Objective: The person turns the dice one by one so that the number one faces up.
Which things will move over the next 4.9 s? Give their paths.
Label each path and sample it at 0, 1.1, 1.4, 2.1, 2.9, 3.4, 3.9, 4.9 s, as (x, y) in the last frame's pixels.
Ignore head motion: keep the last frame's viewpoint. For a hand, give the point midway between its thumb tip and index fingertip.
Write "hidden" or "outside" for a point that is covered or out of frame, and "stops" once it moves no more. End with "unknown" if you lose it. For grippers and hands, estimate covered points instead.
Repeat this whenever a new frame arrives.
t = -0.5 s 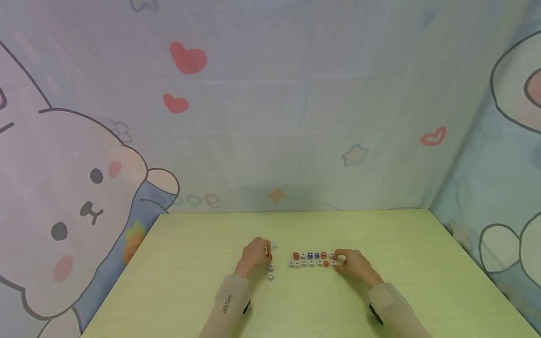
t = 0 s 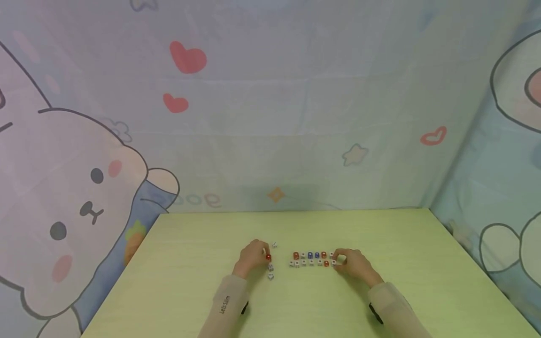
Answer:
red die: (268, 257) (288, 254) stops
left hand: (268, 253) (286, 250) (281, 243) (273, 235) (272, 242) (272, 244) (273, 245) (270, 249)

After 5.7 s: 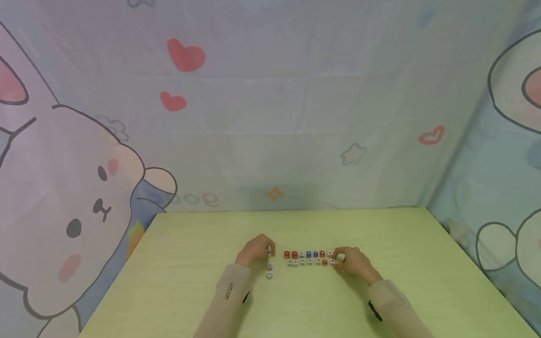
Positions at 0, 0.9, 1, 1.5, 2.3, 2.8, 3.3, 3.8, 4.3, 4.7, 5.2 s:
white die: (270, 253) (271, 254) (271, 254) (271, 255) (274, 254) (273, 255) (275, 254) (283, 260) stops
left hand: (268, 251) (271, 250) (271, 250) (270, 251) (272, 250) (272, 251) (275, 250) (281, 255) (280, 258) (274, 254) (268, 260)

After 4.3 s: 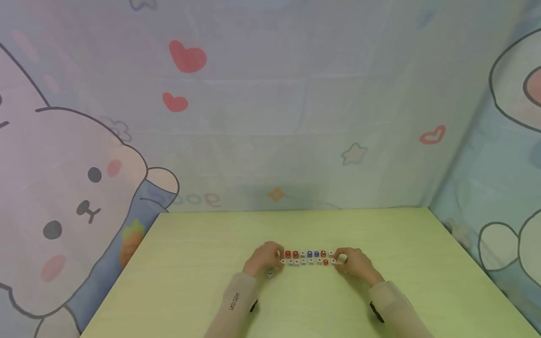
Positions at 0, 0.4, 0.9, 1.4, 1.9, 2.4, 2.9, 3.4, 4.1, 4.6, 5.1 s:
white die: (270, 267) (270, 267) (270, 267) (269, 265) (267, 262) (269, 262) (271, 261) (269, 261) (280, 252) stops
left hand: (280, 258) (274, 254) (269, 260) (268, 257) (267, 257) (268, 259) (269, 258) (268, 257) (278, 249) (280, 250) (273, 252)

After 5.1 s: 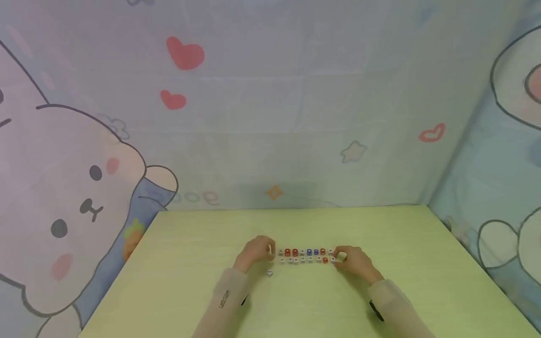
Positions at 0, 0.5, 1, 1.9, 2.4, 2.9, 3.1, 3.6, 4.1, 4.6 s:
left hand: (272, 250) (270, 260) (268, 265) (268, 269) (269, 271) (270, 267) stops

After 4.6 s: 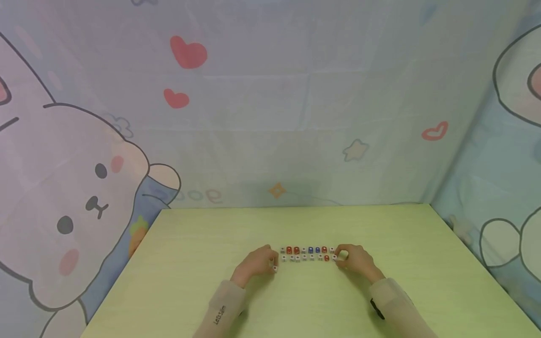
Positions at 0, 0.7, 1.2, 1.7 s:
white die: (276, 268) (273, 254) (276, 250) (276, 250)
left hand: (272, 264) (271, 251) (273, 246) (273, 246)

